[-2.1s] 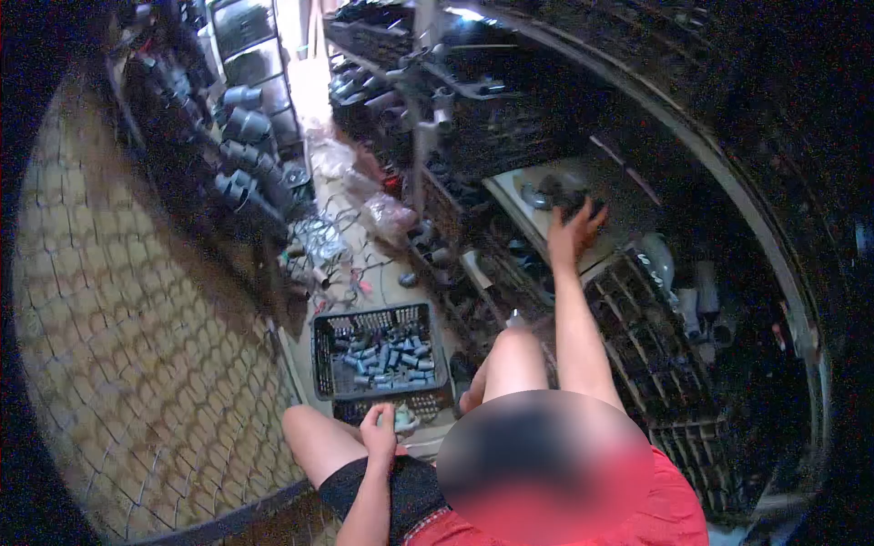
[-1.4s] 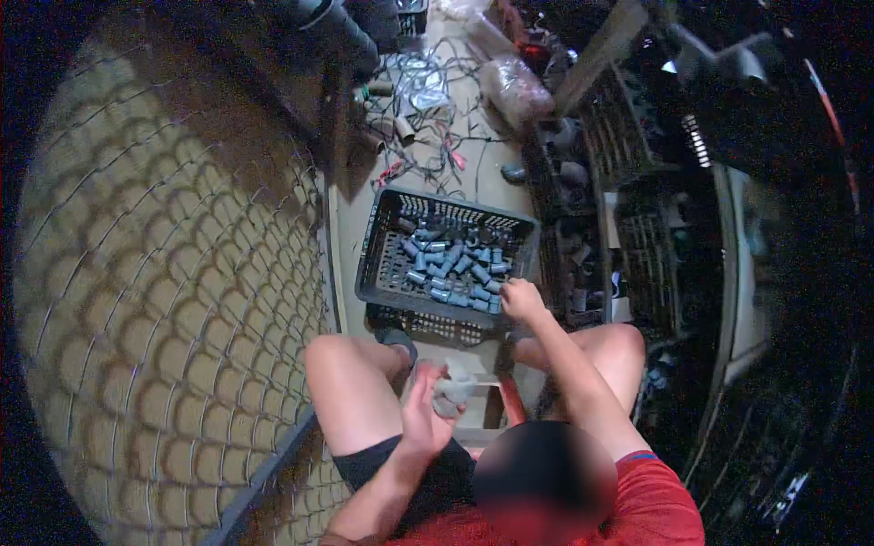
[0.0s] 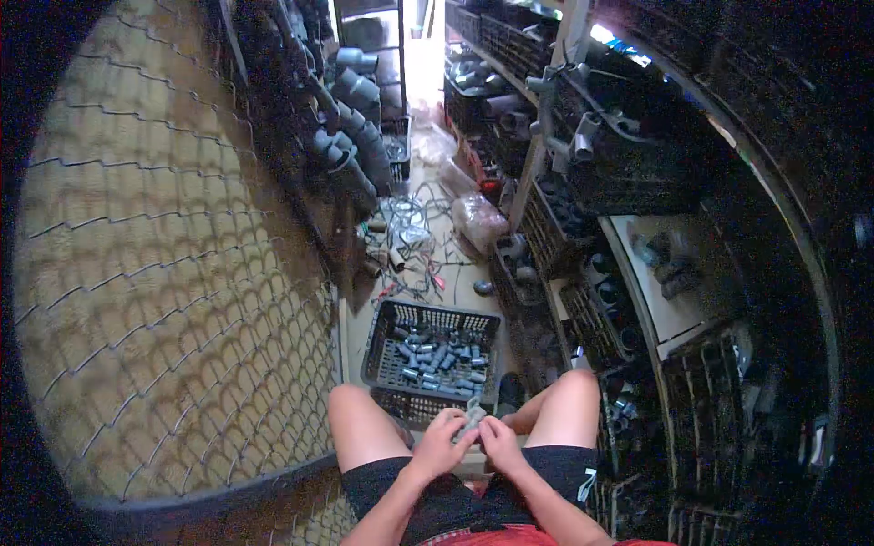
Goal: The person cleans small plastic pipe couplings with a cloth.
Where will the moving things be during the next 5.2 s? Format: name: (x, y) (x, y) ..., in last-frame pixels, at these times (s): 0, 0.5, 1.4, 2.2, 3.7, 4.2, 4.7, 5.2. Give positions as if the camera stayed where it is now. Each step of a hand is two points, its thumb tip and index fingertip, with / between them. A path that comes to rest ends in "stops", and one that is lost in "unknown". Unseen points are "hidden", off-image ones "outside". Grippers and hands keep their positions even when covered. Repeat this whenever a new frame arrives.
grey cloth: (468, 420) (467, 442) (479, 471) (490, 493) (510, 482) (499, 453) (455, 455) (493, 436)
small grey pipe coupling: (482, 429) (505, 446) (503, 468) (509, 465) (496, 448) (507, 450) (518, 453) (516, 399)
left hand: (474, 429)/(467, 417) (470, 458)/(465, 444) (482, 485)/(481, 464) (507, 494)/(501, 473) (515, 510)/(521, 462) (506, 478)/(498, 437) (478, 484)/(475, 464) (518, 465)/(521, 441)
right hand: (480, 426)/(478, 429) (516, 431)/(494, 435) (493, 477)/(484, 461) (503, 476)/(501, 449) (512, 457)/(500, 465) (517, 448)/(521, 449) (522, 439)/(503, 458) (533, 397)/(505, 393)

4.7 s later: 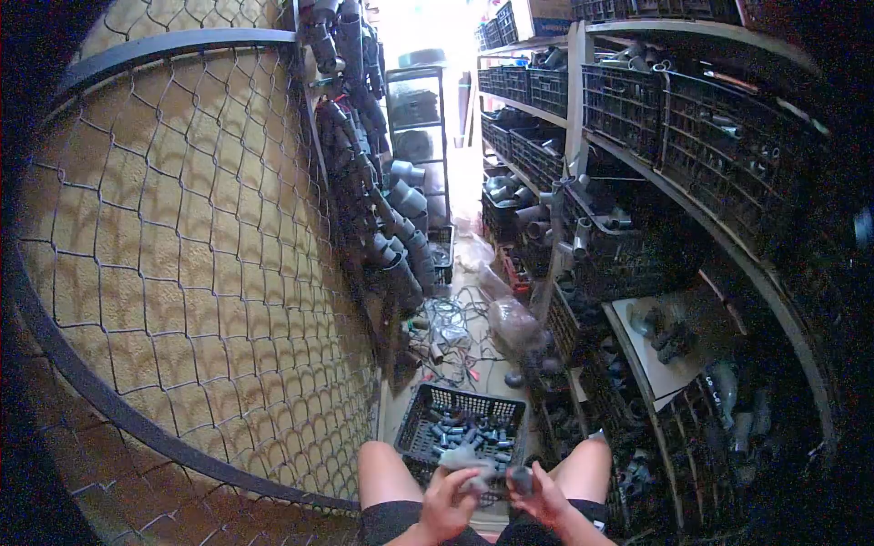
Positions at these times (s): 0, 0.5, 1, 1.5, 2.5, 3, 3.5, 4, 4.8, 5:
grey cloth: (466, 465) (498, 459) (472, 481) (477, 477) (415, 402) (431, 399) (495, 459) (488, 511) (506, 495) (496, 498)
small grey pipe coupling: (520, 480) (522, 442) (612, 379) (657, 349) hidden hidden hidden hidden hidden hidden
small grey pipe coupling: hidden hidden hidden hidden hidden (470, 439) (506, 482) (498, 521) (510, 476) (498, 485)
left hand: (482, 493)/(481, 474) (518, 483)/(521, 465) (469, 480)/(467, 473) (477, 478)/(474, 471) (406, 398)/(407, 398) (427, 397)/(424, 395) (499, 474)/(499, 462) (493, 531)/(498, 524) (505, 501)/(512, 479) (488, 505)/(492, 483)
right hand: (524, 470)/(507, 483) (536, 439)/(514, 437) (603, 379)/(619, 371) (649, 352)/(671, 343) (489, 461)/(485, 455) (474, 438)/(472, 437) (502, 478)/(500, 476) (494, 525)/(494, 511) (514, 481)/(511, 466) (503, 487)/(498, 474)

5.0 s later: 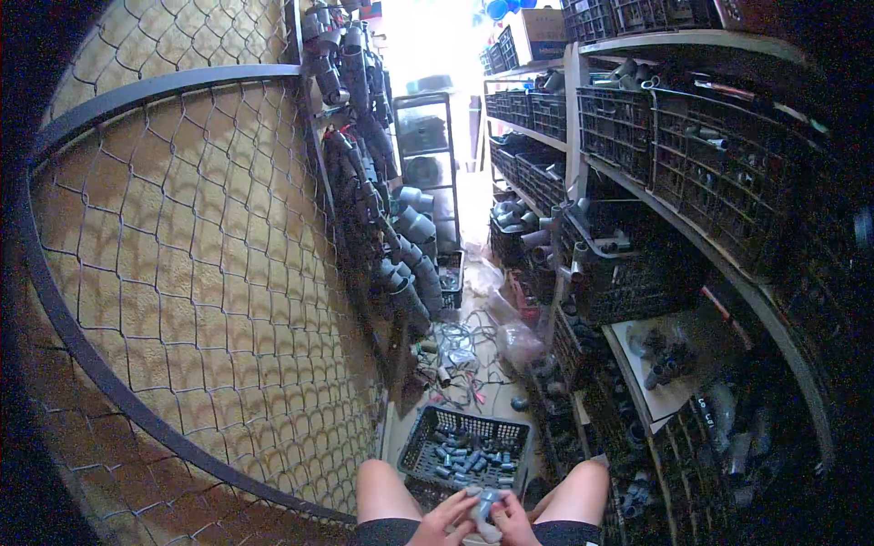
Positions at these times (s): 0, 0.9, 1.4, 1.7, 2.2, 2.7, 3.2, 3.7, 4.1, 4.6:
grey cloth: (481, 515) (474, 529) (472, 534) (476, 525) (486, 511) (485, 528) (483, 531) (484, 516) (454, 498) (463, 491)
small grey pipe coupling: (488, 504) (489, 513) (495, 517) (499, 519) (500, 509) (502, 514) (504, 518) (506, 523) (640, 389) (656, 379)
left hand: (472, 521)/(477, 500) (465, 522)/(470, 510) (485, 545)/(475, 530) (468, 523)/(468, 509) (490, 512)/(489, 500) (487, 543)/(496, 530) outside/(490, 543) (474, 522)/(476, 517) (451, 494)/(454, 492) (456, 493)/(457, 493)
right hand: (492, 505)/(489, 493) (488, 517)/(492, 504) (488, 510)/(487, 519) (493, 520)/(503, 499) (495, 519)/(491, 496) (492, 529)/(491, 505) (489, 535)/(489, 511) (523, 515)/(500, 509) (628, 390)/(643, 381) (645, 377)/(668, 369)

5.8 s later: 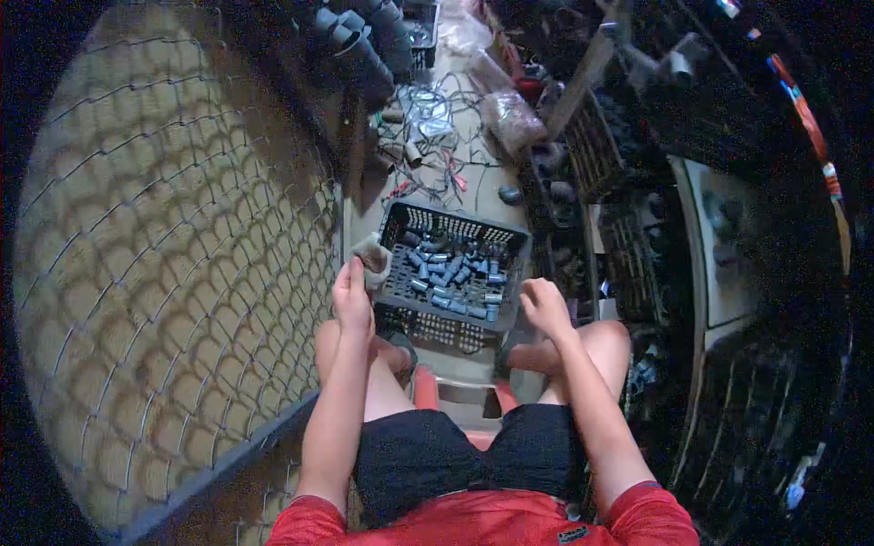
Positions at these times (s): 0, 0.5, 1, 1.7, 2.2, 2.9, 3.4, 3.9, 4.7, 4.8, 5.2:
grey cloth: (371, 259) (384, 246) (401, 249) (491, 435) (502, 464) (517, 503) (504, 490) (464, 458) (492, 464) stops
small grey pipe coupling: (492, 313) (489, 294) (480, 301) (504, 437) hidden hidden (519, 498) (538, 486) (532, 469) (534, 465) (517, 474)
left hand: (355, 263)/(364, 254) (368, 239)/(378, 240) (389, 246)/(397, 250) (492, 442)/(497, 422) outside/(536, 524) (526, 515)/(528, 506) (518, 501)/(518, 490) (468, 468)/(467, 440) (500, 484)/(494, 452) (494, 482)/(488, 452) (480, 474)/(494, 452)
right hand: (525, 297)/(527, 289) (489, 303)/(491, 301) (479, 307)/(485, 297) (506, 415)/(488, 389) (499, 465)/(488, 457) (527, 469)/(511, 461) (519, 479)/(499, 483) (545, 463)/(534, 448) (519, 461)/(519, 442) (517, 461)/(525, 434) (500, 471)/(510, 435)

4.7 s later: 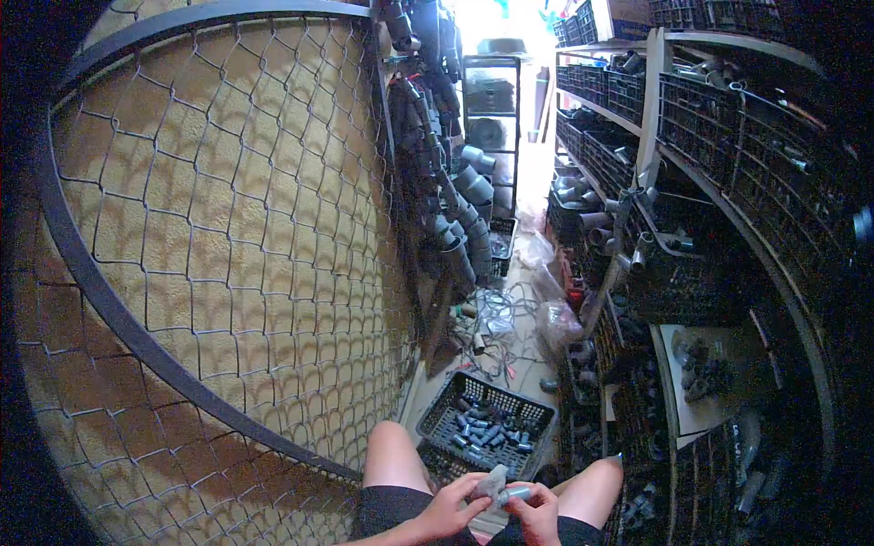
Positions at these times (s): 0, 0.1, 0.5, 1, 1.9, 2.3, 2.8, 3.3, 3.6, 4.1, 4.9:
grey cloth: (489, 486) (488, 485) (489, 494) (475, 499) (474, 518) (482, 514) (483, 519) (474, 522) (470, 524) (483, 520) (463, 452)
small grey pipe coupling: (516, 494) (518, 493) (505, 500) (498, 499) (493, 511) (497, 509) (492, 515) (489, 520) (486, 524) (492, 526) (657, 411)
left hand: (491, 503)/(492, 479) (487, 501)/(488, 478) (478, 507)/(492, 485) (484, 506)/(490, 481) (483, 506)/(483, 493) (478, 509)/(483, 499) (475, 525)/(483, 509) (475, 531)/(482, 525) (481, 520)/(480, 518) (481, 521)/(483, 520) (455, 450)/(452, 452)
right hand: (509, 498)/(511, 485) (507, 500)/(516, 482) (493, 511)/(505, 479) (489, 509)/(498, 487) (486, 518)/(488, 497) (492, 507)/(493, 498) (487, 497)/(478, 516) (487, 510)/(482, 520) (496, 512)/(490, 522) (492, 514)/(488, 525) (647, 414)/(668, 402)

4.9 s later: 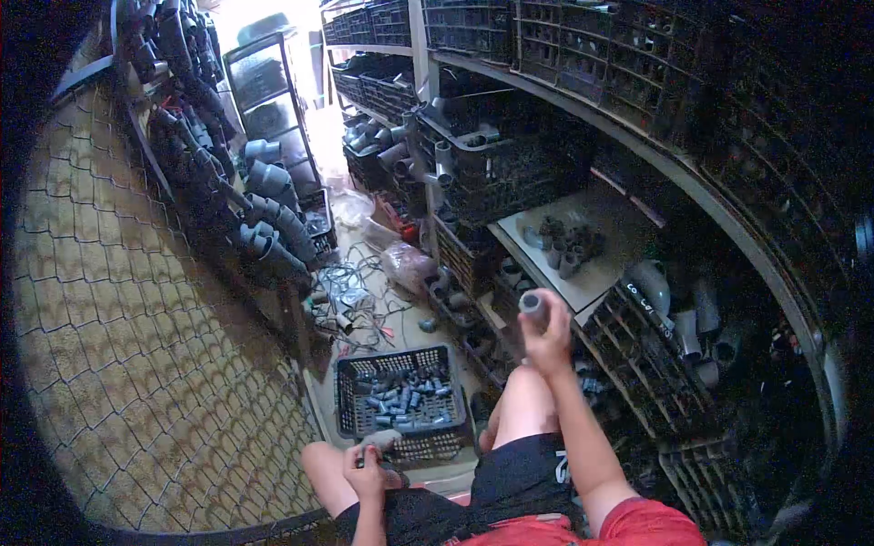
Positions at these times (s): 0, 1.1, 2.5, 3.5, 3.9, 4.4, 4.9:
grey cloth: (378, 442) (324, 411) (352, 375) (420, 491) (414, 485) (431, 495) (437, 493)
small grey pipe coupling: (534, 307) (573, 285) stops
small grey pipe coupling: hidden hidden (392, 378) (425, 445) (443, 471) (464, 475) (466, 475)
left hand: (370, 445)/(369, 447) (316, 415)/(324, 413) (350, 381)/(347, 373) (428, 489)/(418, 475) (418, 485)/(410, 470) (436, 493)/(431, 483) (447, 502)/(440, 488)
right hand: (525, 315)/(541, 294) (485, 317)/(495, 300) (400, 373)/(395, 373) (420, 454)/(425, 428) (435, 481)/(422, 454) (447, 476)/(448, 475) (451, 470)/(452, 474)

